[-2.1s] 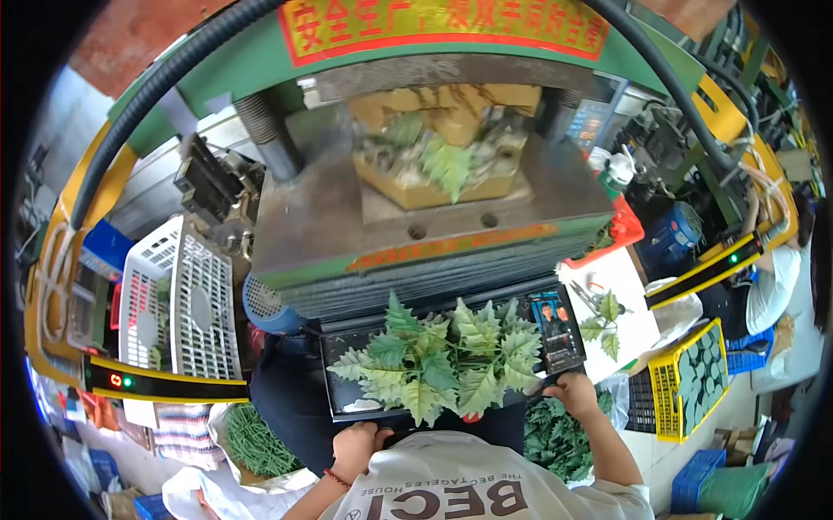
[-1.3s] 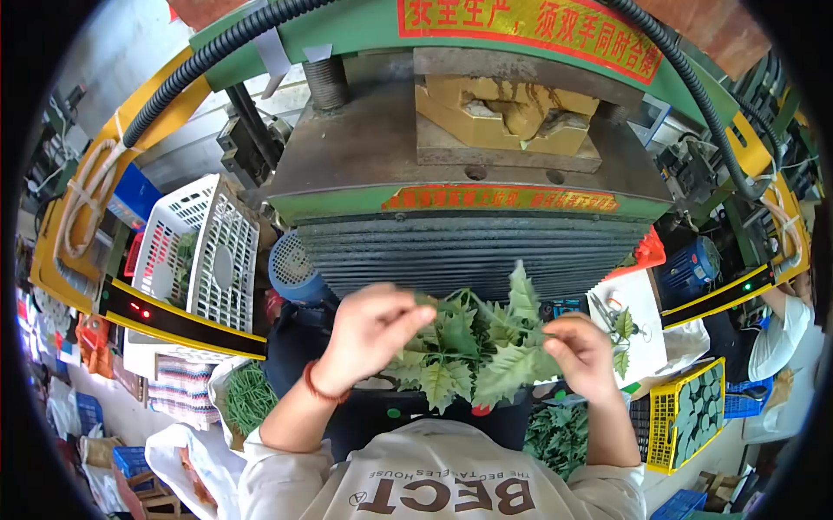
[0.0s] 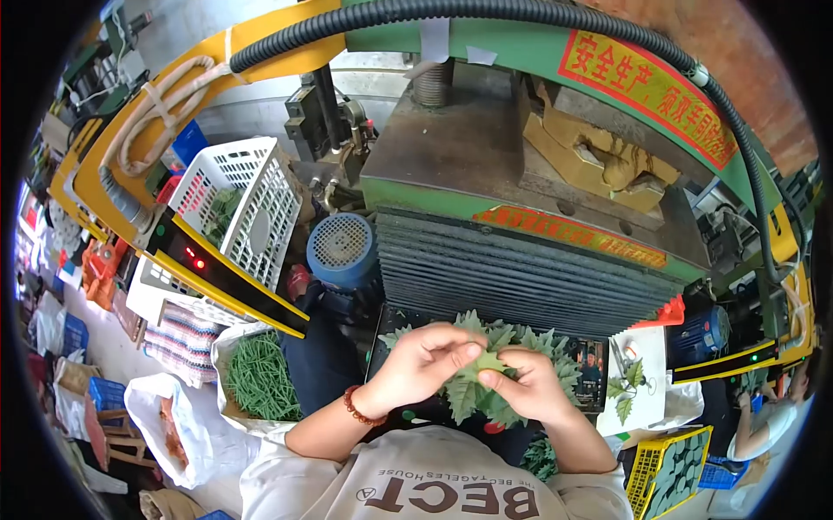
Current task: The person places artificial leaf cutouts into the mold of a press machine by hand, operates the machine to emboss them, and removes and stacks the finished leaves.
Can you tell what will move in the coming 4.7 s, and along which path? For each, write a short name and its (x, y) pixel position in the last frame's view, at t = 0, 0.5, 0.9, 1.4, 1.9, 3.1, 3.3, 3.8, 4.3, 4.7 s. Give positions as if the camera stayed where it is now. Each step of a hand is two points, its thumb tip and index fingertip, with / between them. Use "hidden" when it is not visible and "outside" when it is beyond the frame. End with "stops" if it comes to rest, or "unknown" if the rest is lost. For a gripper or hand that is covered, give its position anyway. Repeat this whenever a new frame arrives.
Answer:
light green leaf cutout: hidden hidden hidden hidden (554, 354) (558, 196) (552, 190) (540, 178) (531, 169) (518, 165)
light green leaf cutout: (482, 367) (466, 383) (471, 363) (482, 386) (490, 353) (477, 248) (484, 245) (463, 222) (459, 238) (449, 253)
left hand: (475, 352)/(476, 333) (477, 366)/(463, 369) (461, 335)/(461, 333) (489, 370)/(481, 367) (483, 349)/(478, 352) (470, 255)/(465, 259) (466, 248)/(464, 252) (455, 234)/(458, 233) (447, 247)/(449, 248) (446, 262)/(444, 265)
right hand: (482, 382)/(489, 376) (480, 375)/(486, 363) (509, 356)/(510, 354) (503, 361)/(506, 358) (520, 352)/(525, 344) (572, 198)/(571, 188) (614, 130)/(611, 117) (544, 149)/(548, 135) (532, 161)/(530, 159) (531, 168)/(525, 161)

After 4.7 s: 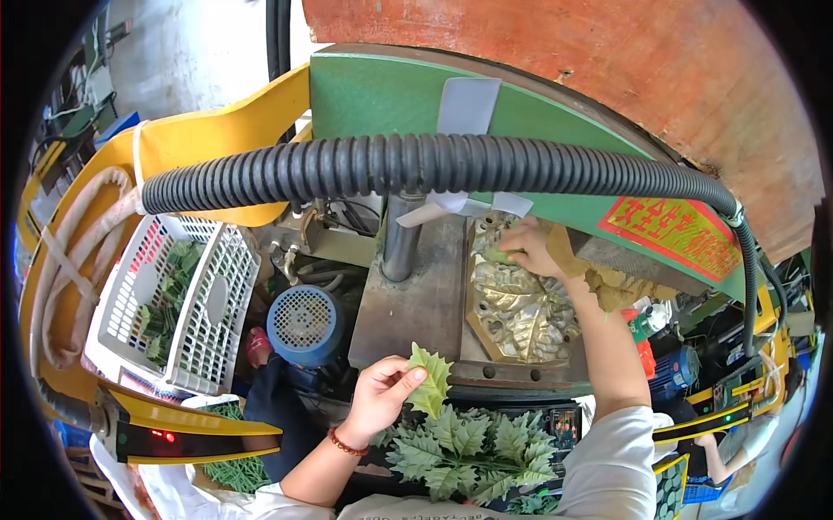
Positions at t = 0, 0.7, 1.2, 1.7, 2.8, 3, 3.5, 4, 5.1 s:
light green leaf cutout: (429, 380) (448, 398) (457, 385) hidden (544, 259) stops
gray-green leaf cutout: hidden hidden hidden hidden (378, 432) (376, 430) (395, 446) (464, 491) (502, 462)
left hand: (423, 375)/(420, 378) (445, 394)/(447, 373) (461, 391)/(461, 360) (488, 360)/(488, 339) (361, 429)/(352, 422) (357, 434)/(349, 427) (378, 456)/(374, 456) (481, 498)/(460, 497) (493, 442)/(495, 416)
right hand: (510, 255)/(503, 247) (494, 287)/(493, 279) (519, 302)/(510, 288) (570, 256)/(562, 247) (572, 274)/(567, 264) (501, 386)/(486, 380) (404, 458)/(412, 449) (453, 501)/(465, 494) (512, 442)/(521, 438)

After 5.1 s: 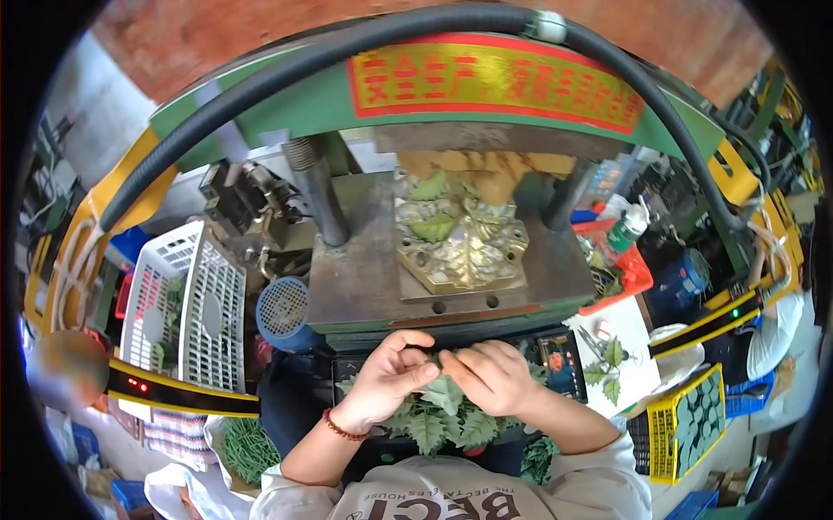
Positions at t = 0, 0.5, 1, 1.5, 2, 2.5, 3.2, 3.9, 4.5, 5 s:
gray-green leaf cutout: hidden (426, 366) (440, 444) (477, 214) (477, 214) (487, 221) stops
gray-green leaf cutout: (442, 391) (421, 400) (384, 336) (432, 353) (381, 315) (435, 311) (475, 257) (473, 250) (468, 257) (468, 257)
left hand: (430, 371)/(428, 344) (417, 372)/(416, 337) (377, 337)/(369, 316) (417, 352)/(411, 329) (369, 311)/(362, 298) (414, 302)/(413, 295) (465, 279)/(470, 257) (461, 289)/(469, 264) (457, 221)/(443, 233) (406, 355)/(398, 362)
right hand: (448, 368)/(452, 361) (438, 385)/(431, 378) (457, 417)/(460, 416) (449, 302)/(445, 291) (463, 389)/(465, 392) (494, 249)/(491, 238) (503, 240)/(496, 211) (496, 248)/(493, 220) (489, 193)/(483, 189) (507, 261)/(515, 250)

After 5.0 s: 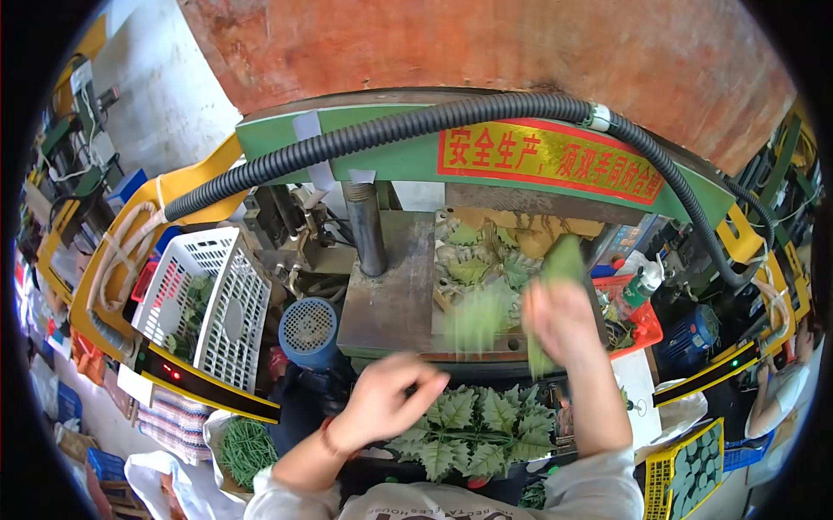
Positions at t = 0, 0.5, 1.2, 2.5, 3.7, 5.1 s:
artificial leaf sprig: hidden hidden hidden hidden (502, 423) (607, 413)
left hand: (439, 382)/(430, 387) (377, 477)/(365, 480) (476, 203)/(468, 202) (382, 481)/(366, 484) (483, 426)/(477, 425) (251, 441)/(246, 442)
right hand: (536, 307)/(544, 299) (555, 474)/(559, 470) (549, 459)/(550, 456) (552, 472)/(567, 480) (517, 431)/(510, 421) (606, 436)/(607, 435)

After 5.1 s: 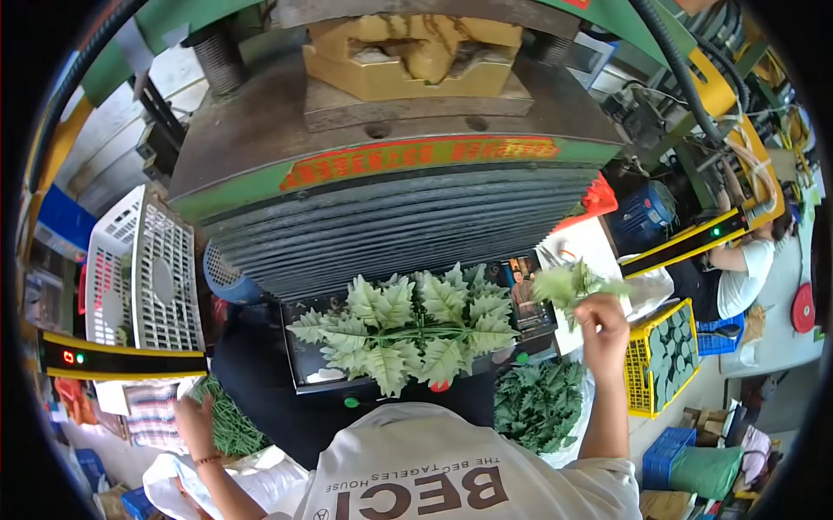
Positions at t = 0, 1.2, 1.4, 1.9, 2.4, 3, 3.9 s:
gray-green leaf cutout: hidden hidden hidden hidden (402, 236) (345, 217) (290, 199)
gray-green leaf cutout: hidden (381, 313) (349, 310) (367, 296) (341, 228) (307, 222) (325, 228)
left hand: (207, 405)/(203, 407) (297, 282)/(295, 291) (324, 293)/(322, 297) (352, 306)/(349, 295) (319, 234)/(318, 231) (298, 214)/(299, 214) (301, 219)/(301, 218)
right hand: (576, 316)/(577, 313) (390, 321)/(379, 316) (384, 310)/(364, 307) (390, 281)/(386, 271) (435, 214)/(428, 207) (480, 42)/(453, 29) (312, 207)/(302, 203)

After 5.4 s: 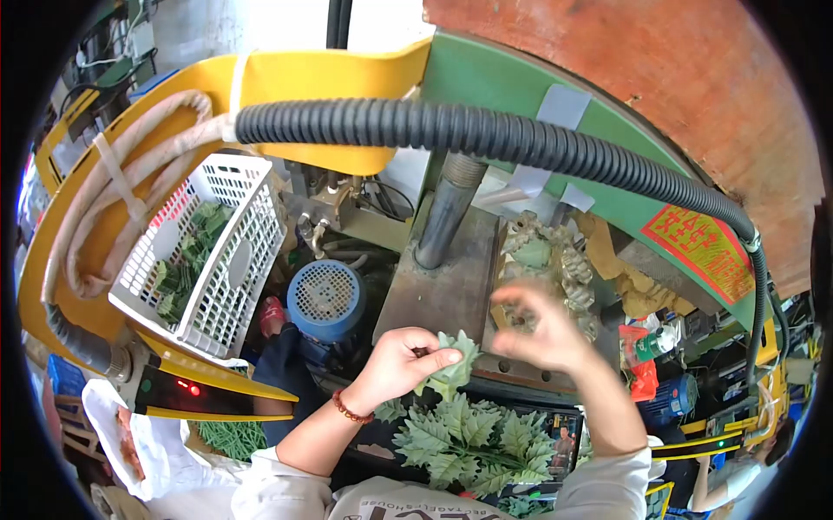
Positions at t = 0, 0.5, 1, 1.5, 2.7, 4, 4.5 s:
gray-green leaf cutout: hidden (485, 367) (513, 379) (524, 288) (513, 291) (530, 295) (530, 295)
gray-green leaf cutout: (452, 361) (486, 388) (461, 363) (438, 373) (458, 384) (450, 365) (455, 363)
left hand: (447, 354)/(438, 362) (465, 370)/(466, 365) (448, 353)/(451, 348) (432, 360)/(429, 364) (453, 375)/(445, 376) (440, 353)/(432, 355) (449, 354)/(440, 353)
right hand: (499, 322)/(503, 304) (497, 370)/(495, 363) (537, 360)/(530, 360) (538, 301)/(539, 288) (534, 305)/(523, 292) (563, 240)/(562, 219) (563, 261)/(567, 251)

